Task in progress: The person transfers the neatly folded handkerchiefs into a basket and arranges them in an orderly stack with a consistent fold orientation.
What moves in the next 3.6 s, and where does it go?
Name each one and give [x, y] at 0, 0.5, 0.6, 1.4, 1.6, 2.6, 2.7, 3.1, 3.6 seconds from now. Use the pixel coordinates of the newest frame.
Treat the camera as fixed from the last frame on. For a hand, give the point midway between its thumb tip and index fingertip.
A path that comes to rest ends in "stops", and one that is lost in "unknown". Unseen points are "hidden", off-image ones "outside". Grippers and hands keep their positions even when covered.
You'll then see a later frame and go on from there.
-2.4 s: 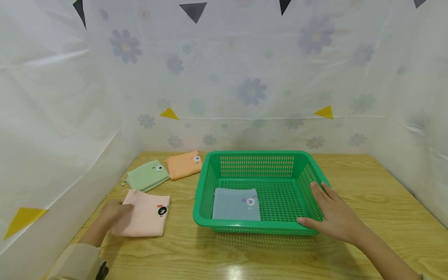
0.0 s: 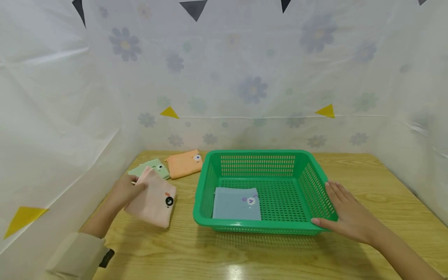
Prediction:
pink folded handkerchief: [152, 199] [155, 185] [157, 183] [168, 168] [173, 166] [198, 169] [200, 171] [210, 173] [221, 177]
left hand: [145, 185] [148, 172] [149, 168] [159, 152] [164, 151] [187, 155] [189, 156] [199, 159] [209, 163]

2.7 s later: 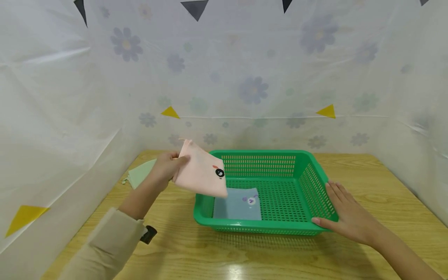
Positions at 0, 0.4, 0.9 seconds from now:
pink folded handkerchief: [200, 170] [210, 173] [221, 177]
left hand: [190, 155] [199, 159] [209, 163]

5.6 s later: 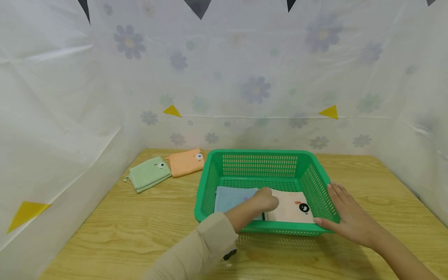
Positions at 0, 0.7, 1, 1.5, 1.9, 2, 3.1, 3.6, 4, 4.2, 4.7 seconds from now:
left hand: [274, 196] [258, 186] [254, 184] [244, 179] [235, 171] [233, 169] [196, 158] [188, 163] [183, 167] [180, 169] [176, 173]

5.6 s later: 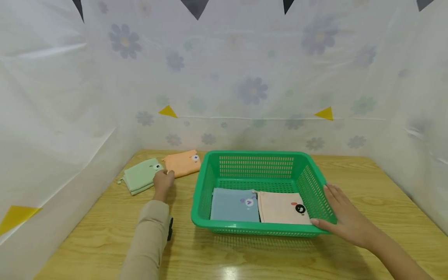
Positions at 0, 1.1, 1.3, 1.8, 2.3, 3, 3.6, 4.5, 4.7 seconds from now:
orange folded handkerchief: [183, 163] [183, 164] [183, 164] [183, 166] [184, 168] [185, 175] stops
left hand: [173, 174] [179, 185] [179, 184] [180, 186] [180, 188] [178, 188] [163, 179] stops

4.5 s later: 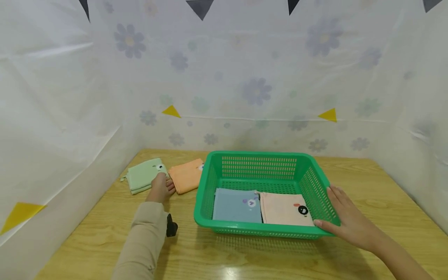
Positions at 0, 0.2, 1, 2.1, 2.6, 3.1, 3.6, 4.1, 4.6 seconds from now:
orange folded handkerchief: [188, 176] [188, 174] [191, 174] [189, 173] [188, 171] [187, 167] [184, 164] [183, 159] [180, 153]
left hand: [167, 176] [168, 176] [183, 174] [183, 174] [180, 168] [177, 163] [172, 160] [172, 154] [168, 150]

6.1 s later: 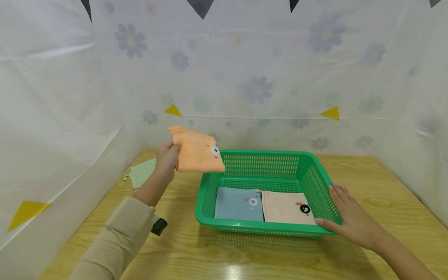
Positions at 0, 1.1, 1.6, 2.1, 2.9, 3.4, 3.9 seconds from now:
orange folded handkerchief: [197, 151] [221, 165] [229, 170] [234, 177] [238, 188] [241, 192] [243, 195]
left hand: [183, 146] [207, 153] [216, 158] [223, 165] [229, 175] [232, 179] [235, 184]

